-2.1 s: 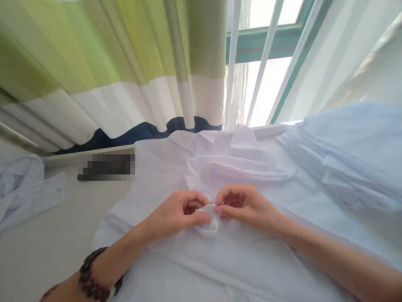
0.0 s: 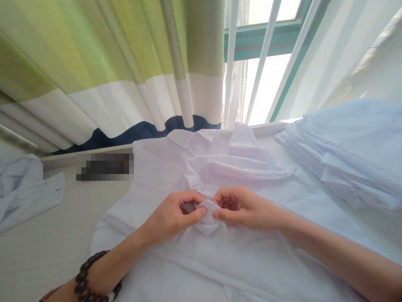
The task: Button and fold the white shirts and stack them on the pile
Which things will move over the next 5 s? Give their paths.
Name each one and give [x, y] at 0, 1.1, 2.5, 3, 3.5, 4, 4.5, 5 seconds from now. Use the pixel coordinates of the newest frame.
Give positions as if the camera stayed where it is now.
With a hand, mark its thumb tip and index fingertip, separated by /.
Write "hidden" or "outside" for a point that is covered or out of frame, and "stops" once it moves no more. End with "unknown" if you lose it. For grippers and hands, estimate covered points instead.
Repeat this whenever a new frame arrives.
white collared shirt: [215, 228] [215, 228] [212, 227] [211, 226] [207, 222] [214, 219] [218, 222] [218, 217]
left hand: [209, 210]/[209, 211] [208, 209]/[205, 214] [198, 219]/[202, 222] [188, 222]/[187, 226] [162, 202]/[166, 166] [180, 285]/[175, 221] outside/[181, 235] [192, 255]/[182, 212]
right hand: [212, 219]/[218, 216] [214, 222]/[218, 223] [216, 228]/[208, 226] [225, 198]/[219, 195] [242, 172]/[232, 162] [267, 188]/[258, 189] [270, 175]/[251, 161] [286, 195]/[251, 172]

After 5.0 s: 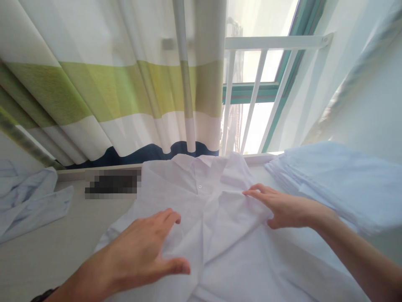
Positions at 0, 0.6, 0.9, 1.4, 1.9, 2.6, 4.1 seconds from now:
white collared shirt: [214, 239] [213, 238] [209, 245] [192, 256] [186, 253] stops
left hand: [189, 269]/[181, 230] [178, 225]/[185, 232] [153, 285]/[162, 277] outside/[135, 272] [125, 227]/[135, 248] [133, 234]/[136, 248] [145, 249]/[150, 247]
right hand: [273, 220]/[244, 197] [285, 197]/[264, 194] [258, 214]/[230, 200] [224, 232]/[202, 228] [182, 212]/[183, 222] [193, 223]/[196, 232] [180, 234]/[174, 211]

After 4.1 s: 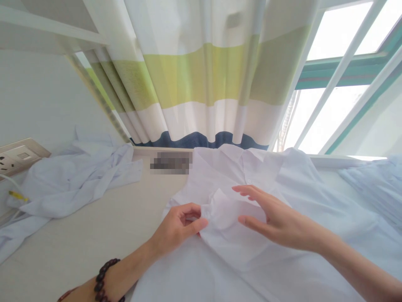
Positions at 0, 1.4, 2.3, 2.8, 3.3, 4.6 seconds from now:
left hand: [209, 220]/[210, 220] [213, 239]/[216, 249] [218, 241]/[219, 251] [214, 238]/[213, 243] [215, 239]/[213, 246] [215, 241]/[214, 250]
right hand: [243, 218]/[233, 194] [224, 237]/[222, 246] [228, 243]/[225, 249] [227, 239]/[226, 246] [224, 241]/[221, 248] [229, 239]/[225, 250]

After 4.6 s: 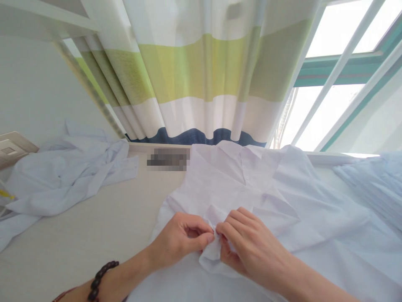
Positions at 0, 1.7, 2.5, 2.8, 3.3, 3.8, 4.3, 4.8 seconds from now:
white collared shirt: [248, 232] [245, 235] [258, 224] [250, 221] [249, 218] [249, 215] [251, 215] [245, 214]
right hand: [227, 235]/[223, 246] [287, 217]/[280, 191] [360, 214]/[323, 191] [379, 216]/[343, 200] [372, 229]/[349, 209] [393, 218]/[362, 206] [383, 199]/[366, 205] unknown

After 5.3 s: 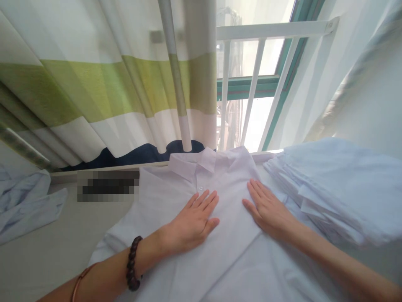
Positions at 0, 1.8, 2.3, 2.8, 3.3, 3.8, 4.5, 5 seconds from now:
white collared shirt: [204, 239] [182, 270] [187, 260] [201, 233] [203, 215] [201, 209] [204, 255] [195, 255]
right hand: [243, 200]/[247, 184] outside [201, 213]/[199, 192] [230, 156]/[228, 148] [213, 150]/[216, 150] [226, 130]/[231, 127] [252, 226]/[246, 226] [249, 216]/[235, 211]

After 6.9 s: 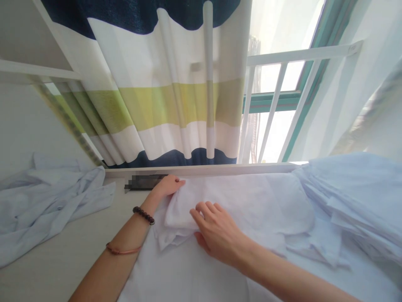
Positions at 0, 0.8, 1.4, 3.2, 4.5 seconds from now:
white collared shirt: [232, 243] [233, 248] [233, 245] [226, 248] [230, 246]
left hand: [187, 181]/[182, 189] [182, 177]/[183, 179] [180, 181]/[179, 178] [279, 274]/[282, 279] [214, 197]/[213, 183]
right hand: [199, 234]/[196, 225] [191, 241]/[186, 243] [198, 263]/[191, 244] unknown

